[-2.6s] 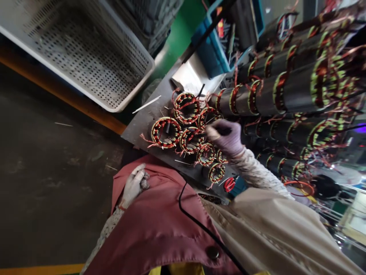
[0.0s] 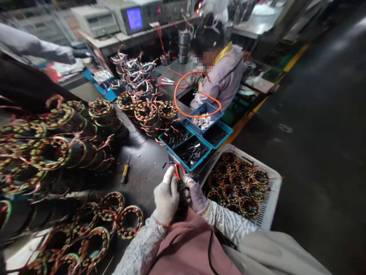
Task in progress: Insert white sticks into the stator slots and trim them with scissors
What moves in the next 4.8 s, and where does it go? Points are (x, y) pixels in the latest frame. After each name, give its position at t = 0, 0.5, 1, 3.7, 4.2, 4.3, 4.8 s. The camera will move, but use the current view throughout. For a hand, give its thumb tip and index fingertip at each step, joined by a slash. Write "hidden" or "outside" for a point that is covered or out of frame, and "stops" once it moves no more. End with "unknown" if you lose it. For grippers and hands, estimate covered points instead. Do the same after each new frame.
black and green marker pen: (183, 186) (191, 147) hidden hidden hidden hidden hidden
wound stator ring: outside outside outside (228, 166) (231, 157) (236, 159) (237, 158)
wound stator ring: (65, 267) (65, 267) (65, 267) (239, 191) (229, 171) (234, 173) (230, 172)
wound stator ring: (129, 222) (129, 222) (129, 222) (269, 179) (265, 178) (271, 182) (269, 179)
wound stator ring: (112, 206) (112, 206) (112, 206) (250, 167) (246, 167) (252, 169) (252, 168)
left hand: (173, 178)/(172, 168) (135, 196)/(132, 187) outside (233, 177)/(237, 165) (235, 165)/(239, 161) (240, 165)/(243, 161) (186, 223)/(188, 216)
right hand: (183, 176)/(186, 183) (182, 146)/(183, 146) unknown

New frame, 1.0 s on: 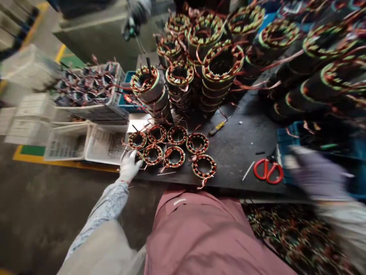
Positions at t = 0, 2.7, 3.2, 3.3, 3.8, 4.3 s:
wound stator ring: (133, 158) (341, 221) (341, 214) (355, 225) stops
wound stator ring: (152, 155) (338, 255) (321, 221) (329, 230) (324, 224) hidden
wound stator ring: (204, 167) outside outside outside outside outside
wound stator ring: (197, 144) (362, 249) (353, 243) (365, 255) stops
left hand: (139, 160)/(135, 152) (346, 239)/outside (345, 228)/(354, 229) (361, 236)/outside (242, 209)/(243, 205) (148, 166)/(144, 155)

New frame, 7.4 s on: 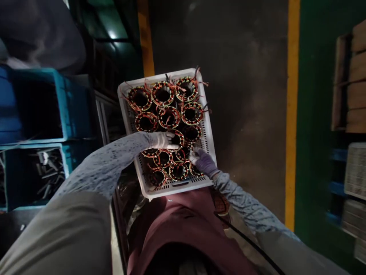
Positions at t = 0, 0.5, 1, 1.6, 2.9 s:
left hand: (168, 144)/(178, 146) (114, 274)/(103, 269) outside outside outside
right hand: (188, 154)/(189, 148) (127, 226)/(126, 217) outside/(72, 272) (71, 256)/(65, 242) outside

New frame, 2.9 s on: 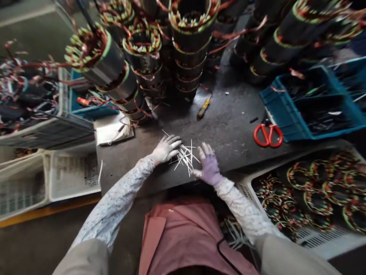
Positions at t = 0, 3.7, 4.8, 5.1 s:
yellow-handled screwdriver: (204, 106) (230, 136) (273, 126) (262, 133)
stack of wound stators: (283, 42) (281, 41) (221, 91) (215, 117)
left hand: (179, 149)/(182, 140) (343, 22)/(324, 15) (234, 79)/(233, 83) (234, 100)/(235, 110)
right hand: (187, 163)/(195, 144) (246, 128)/(243, 131) (323, 99)/(297, 111) (313, 120)/(294, 121)

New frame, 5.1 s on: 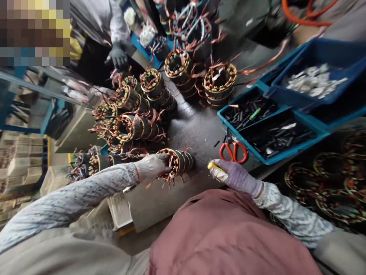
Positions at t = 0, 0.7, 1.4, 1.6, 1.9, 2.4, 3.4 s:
yellow-handled screwdriver: (213, 166) (206, 176) (186, 177) (183, 176) (203, 183) (199, 180) (199, 173)
stack of wound stators: (176, 163) (173, 171) (172, 173) (168, 172) (170, 172) (168, 170) (166, 172)
left hand: (164, 168)/(171, 169) (167, 189)/(171, 173) (169, 191)/(171, 183) (167, 191)/(169, 179) (166, 190)/(167, 179) (167, 188)/(168, 175) (165, 189)/(164, 181)
right hand: (211, 170)/(209, 166) (205, 180)/(201, 169) (185, 181)/(186, 176) (182, 179)/(185, 182) (202, 185)/(201, 179) (197, 183)/(199, 183) (197, 175)/(199, 174)

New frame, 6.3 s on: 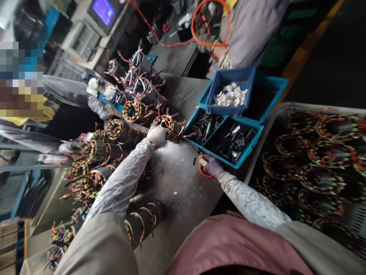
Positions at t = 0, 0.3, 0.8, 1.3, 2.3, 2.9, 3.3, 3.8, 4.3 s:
yellow-handled screwdriver: (202, 159) (200, 162) (201, 183) (207, 201) hidden (213, 219) (211, 220) (211, 209) (200, 196)
stack of wound stators: (169, 128) (166, 166) (174, 196) (179, 209) (173, 210) (172, 209) (172, 207) (167, 207) (164, 207)
left hand: (165, 141)/(168, 135) (157, 177)/(159, 176) (174, 221)/(169, 201) (175, 235)/(177, 214) (180, 229)/(180, 216) (180, 227)/(177, 219) (180, 226)/(177, 217) (179, 221)/(171, 214) (176, 216)/(168, 212)
right hand: (199, 159)/(197, 160) (197, 164)/(196, 165) (200, 188)/(197, 181) (206, 205)/(201, 195) unknown

